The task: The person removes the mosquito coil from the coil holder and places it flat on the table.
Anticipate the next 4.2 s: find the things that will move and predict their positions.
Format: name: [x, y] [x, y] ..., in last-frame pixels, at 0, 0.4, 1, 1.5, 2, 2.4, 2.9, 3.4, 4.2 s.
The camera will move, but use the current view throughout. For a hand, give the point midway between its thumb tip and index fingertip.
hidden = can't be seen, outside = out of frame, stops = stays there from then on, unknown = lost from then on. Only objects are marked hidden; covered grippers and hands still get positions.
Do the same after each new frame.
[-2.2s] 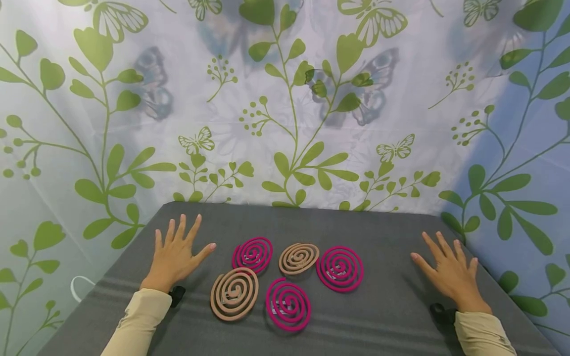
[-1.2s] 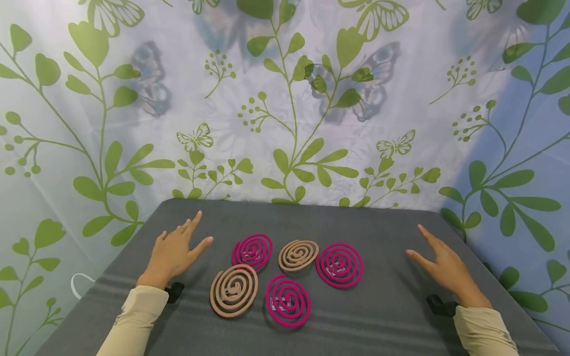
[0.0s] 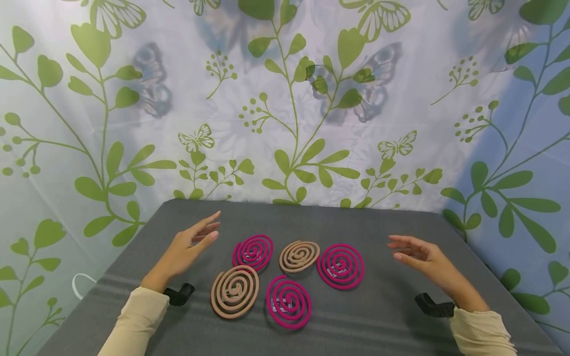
left hand: [221, 225] [230, 230] [250, 243] [263, 259] [272, 274] [276, 282] [278, 288] [277, 293] [277, 296]
right hand: [397, 246] [388, 250] [370, 260] [355, 272] [343, 282] [335, 286] [325, 292] [317, 296] [309, 303]

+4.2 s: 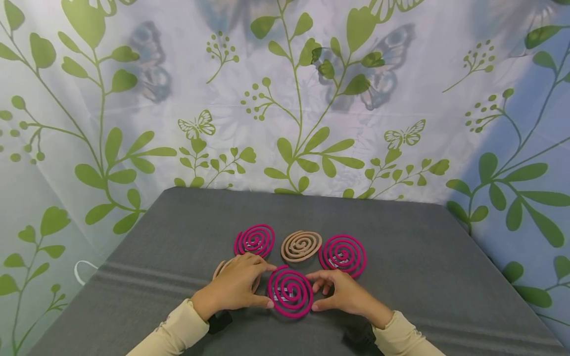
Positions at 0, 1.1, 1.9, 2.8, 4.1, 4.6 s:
pink spiral mosquito coil: [290, 292] [294, 283] [305, 274] [329, 260] [364, 246] [374, 245]
left hand: [279, 288] [282, 278] [290, 269] [313, 256] [353, 246] [364, 246]
right hand: [311, 295] [316, 283] [327, 272] [350, 260] [386, 246] [396, 244]

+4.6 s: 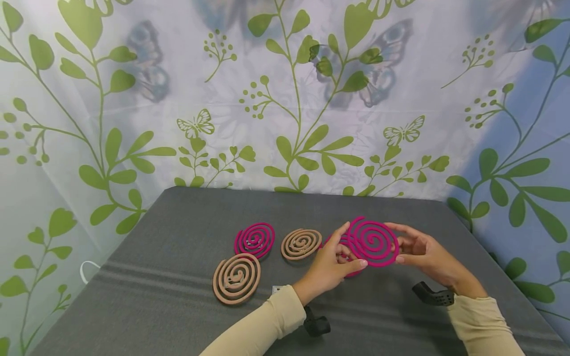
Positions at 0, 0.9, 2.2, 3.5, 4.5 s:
pink spiral mosquito coil: [372, 242] [390, 243] [395, 255] [389, 258] [389, 260]
left hand: [363, 243] [381, 245] [390, 266] [403, 281] [392, 278]
right hand: [395, 242] [410, 244] [421, 256] [413, 259] [406, 248]

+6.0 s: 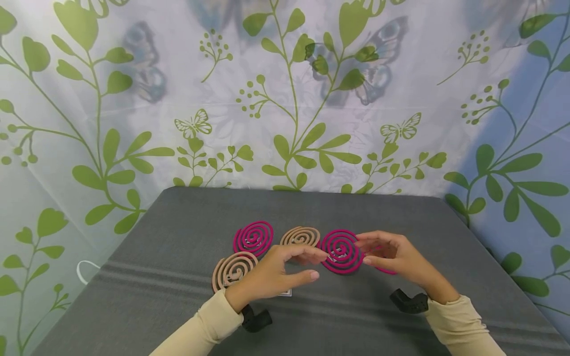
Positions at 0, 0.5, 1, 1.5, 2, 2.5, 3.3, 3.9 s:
left hand: [326, 267] [297, 259] [273, 257] [251, 246] [234, 246] [224, 250] [222, 264] [222, 268]
right hand: [363, 250] [349, 256] [339, 261] [328, 262] [314, 263] [299, 267] [278, 270] [267, 270]

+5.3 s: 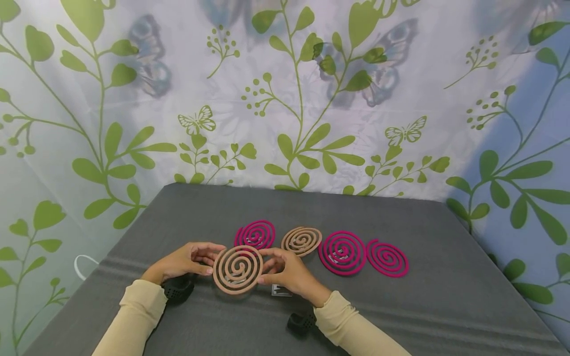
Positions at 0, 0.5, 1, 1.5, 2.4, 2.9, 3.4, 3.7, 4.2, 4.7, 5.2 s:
tan spiral mosquito coil: [238, 270] [239, 261] [246, 251] [255, 250] [281, 252] [296, 256] [312, 258] [322, 258] [339, 259] [354, 261] [371, 263]
left hand: [223, 261] [223, 251] [230, 243] [238, 242] [265, 248] [281, 252] [296, 255] [306, 255] [325, 256] [341, 256] [359, 259]
right hand: [261, 268] [263, 260] [270, 251] [280, 251] [302, 251] [318, 254] [334, 256] [343, 257] [360, 257] [375, 260] [392, 262]

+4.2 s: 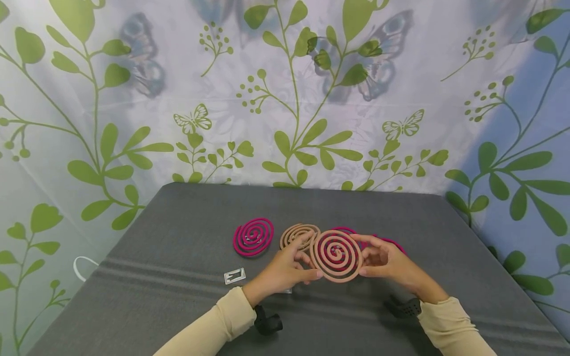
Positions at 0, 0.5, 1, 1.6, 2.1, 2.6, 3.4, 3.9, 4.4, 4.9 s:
tan spiral mosquito coil: [337, 256] [352, 257] [369, 259] [387, 255] [400, 253] [415, 252] [426, 252] [430, 252] [433, 254] [434, 255]
left hand: [322, 253] [339, 253] [357, 255] [374, 253] [387, 250] [400, 248] [410, 249] [417, 252] [416, 254] [418, 258]
right hand: [358, 254] [373, 256] [390, 258] [412, 256] [426, 256] [440, 257] [452, 259] [457, 260] stops

